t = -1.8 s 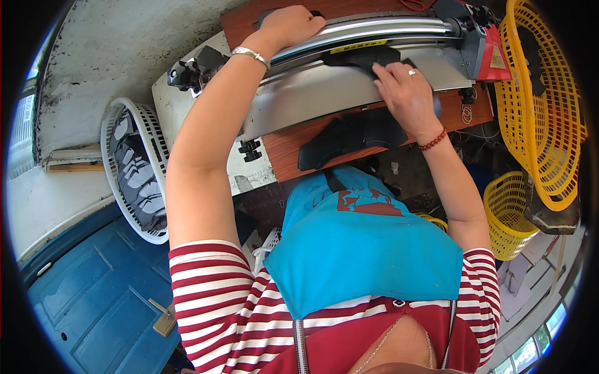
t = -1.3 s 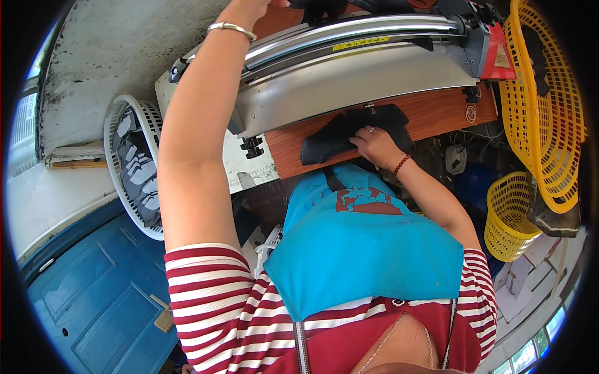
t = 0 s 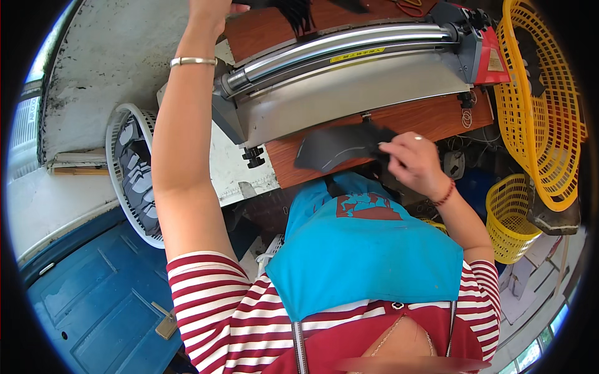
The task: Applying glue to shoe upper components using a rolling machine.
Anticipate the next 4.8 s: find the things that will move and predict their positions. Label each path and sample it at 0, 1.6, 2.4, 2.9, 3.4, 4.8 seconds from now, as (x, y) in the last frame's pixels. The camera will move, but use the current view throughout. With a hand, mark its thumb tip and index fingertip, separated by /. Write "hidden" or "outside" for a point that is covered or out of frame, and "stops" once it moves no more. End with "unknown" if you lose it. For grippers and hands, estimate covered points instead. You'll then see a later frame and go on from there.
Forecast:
bunch of black and grey shoe uppers: (288, 9) (75, 136) (154, 153) (141, 183) (143, 166) hidden
left hand: outside (65, 153)/(61, 150) (163, 157)/(150, 156) (124, 175)/(122, 172) (128, 161)/(124, 163) (345, 149)/(346, 137)
right hand: (389, 154)/(381, 145) (352, 159)/(346, 156) (349, 161)/(345, 157) (354, 159)/(350, 154) (362, 167)/(358, 165) (352, 208)/(353, 204)

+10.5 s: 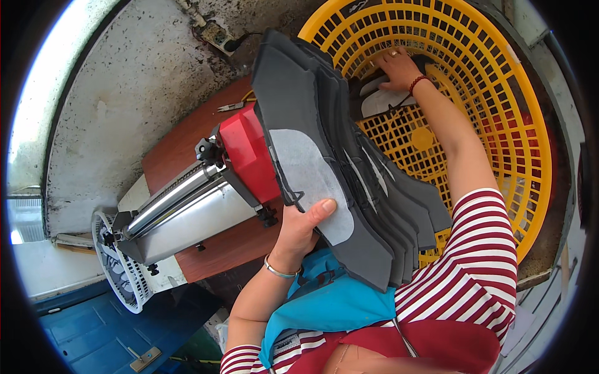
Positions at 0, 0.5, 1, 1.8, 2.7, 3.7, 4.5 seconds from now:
large stack of black and grey shoe uppers: (332, 168) (335, 171) (335, 173) (371, 142) (220, 261) (205, 279) (219, 253)
small stack of black and grey shoe uppers: (386, 92) (399, 112) (377, 113) hidden hidden hidden hidden
left hand: (329, 205)/(322, 174) (331, 200)/(328, 174) (333, 204)/(331, 174) (357, 197)/(339, 148) (202, 315)/(203, 282) (212, 286)/(201, 269) (198, 236)/(201, 231)
right hand: (384, 77)/(378, 61) (398, 112)/(396, 95) (381, 144)/(388, 112) (400, 135)/(404, 114) (317, 261)/(306, 244) (228, 274)/(211, 274) (223, 267)/(213, 261)

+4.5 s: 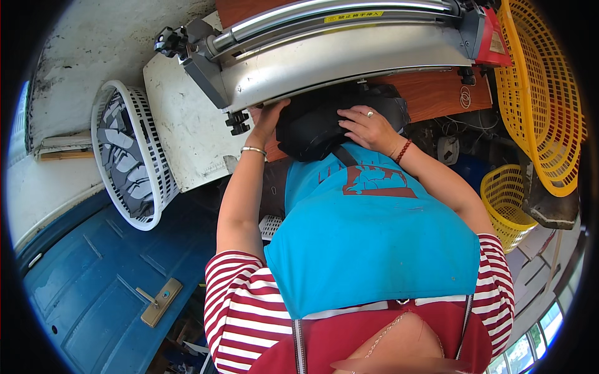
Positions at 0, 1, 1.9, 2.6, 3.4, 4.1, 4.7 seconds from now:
large stack of black and grey shoe uppers: (332, 120) (335, 120) (328, 102) stops
black shoe upper piece: hidden hidden (384, 39) outside hidden hidden hidden
black shoe upper piece: hidden hidden hidden (352, 64) outside hidden hidden
left hand: (284, 100)/(283, 97) (293, 145)/(290, 124) outside outside outside outside outside
right hand: (348, 135)/(340, 123) (341, 136)/(335, 129) (362, 89)/(361, 78) (407, 102)/(400, 85) (363, 132)/(356, 121) (350, 137)/(341, 123) (388, 123)/(379, 109)

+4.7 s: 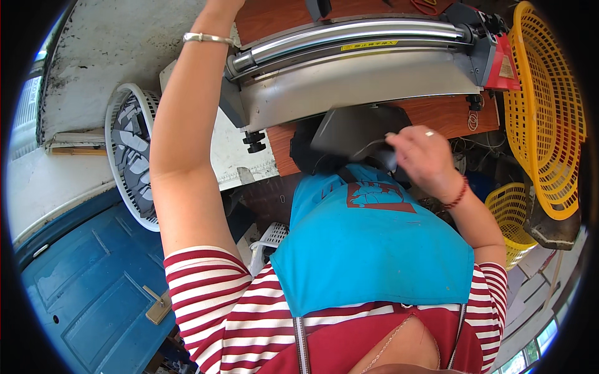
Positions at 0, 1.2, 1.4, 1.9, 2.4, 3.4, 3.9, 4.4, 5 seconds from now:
black shoe upper piece: hidden (374, 76) (392, 61) (386, 8) hidden hidden hidden hidden hidden
black shoe upper piece: hidden hidden hidden hidden (358, 112) (393, 3) hidden hidden hidden
black shoe upper piece: hidden hidden hidden hidden hidden hidden (399, 66) (384, 5) hidden
bunch of black and grey shoe uppers: (318, 7) (301, 3) (278, 7) (321, 4) (324, 2) outside (291, 6) (329, 4) (281, 10)
left hand: outside outside (318, 10)/(320, 12) outside outside outside (320, 18)/(324, 21) outside (328, 19)/(325, 24)
right hand: (397, 149)/(390, 138) (415, 114)/(409, 104) (397, 91)/(390, 79) (362, 150)/(356, 144) (405, 137)/(401, 128) (367, 150)/(361, 143) (385, 100)/(384, 90) (360, 150)/(355, 142) (383, 90)/(382, 84)

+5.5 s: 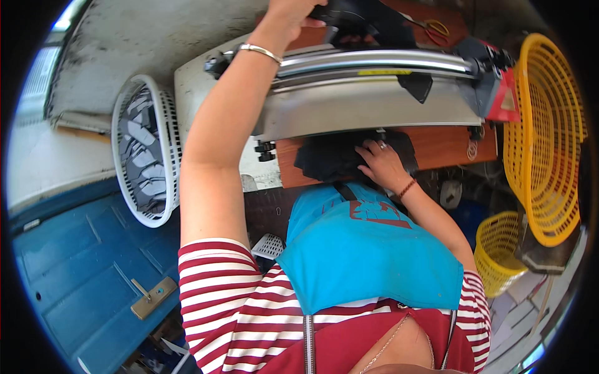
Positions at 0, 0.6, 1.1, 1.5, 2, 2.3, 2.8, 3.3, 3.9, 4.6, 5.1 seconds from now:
bunch of black and grey shoe uppers: (351, 17) (119, 65) (145, 173) (146, 168) stops
black shoe upper piece: hidden hidden hidden (340, 166) (382, 89) (422, 93) (412, 33) hidden hidden hidden hidden
black shoe upper piece: hidden hidden hidden hidden hidden hidden (370, 126) (423, 92) hidden hidden hidden
black shoe upper piece: hidden hidden hidden hidden hidden hidden hidden hidden (373, 144) (419, 93) (338, 33)
left hand: (330, 2)/(327, 0) (75, 109)/(73, 106) (159, 174)/(158, 166) (171, 144)/(170, 135) (359, 45)/(350, 48) (354, 27)/(351, 21) outside (346, 32)/(340, 23) (322, 12)/(337, 6) (340, 38)/(339, 29) (316, 14)/outside
right hand: (365, 169)/(360, 150) (367, 166)/(362, 153) (368, 167)/(364, 159) (378, 169)/(371, 163) (401, 124)/(396, 112) (359, 164)/(357, 152) (414, 157)/(411, 147) (362, 175)/(358, 158) (408, 161)/(407, 150) (361, 157)/(357, 146) (369, 163)/(366, 155)

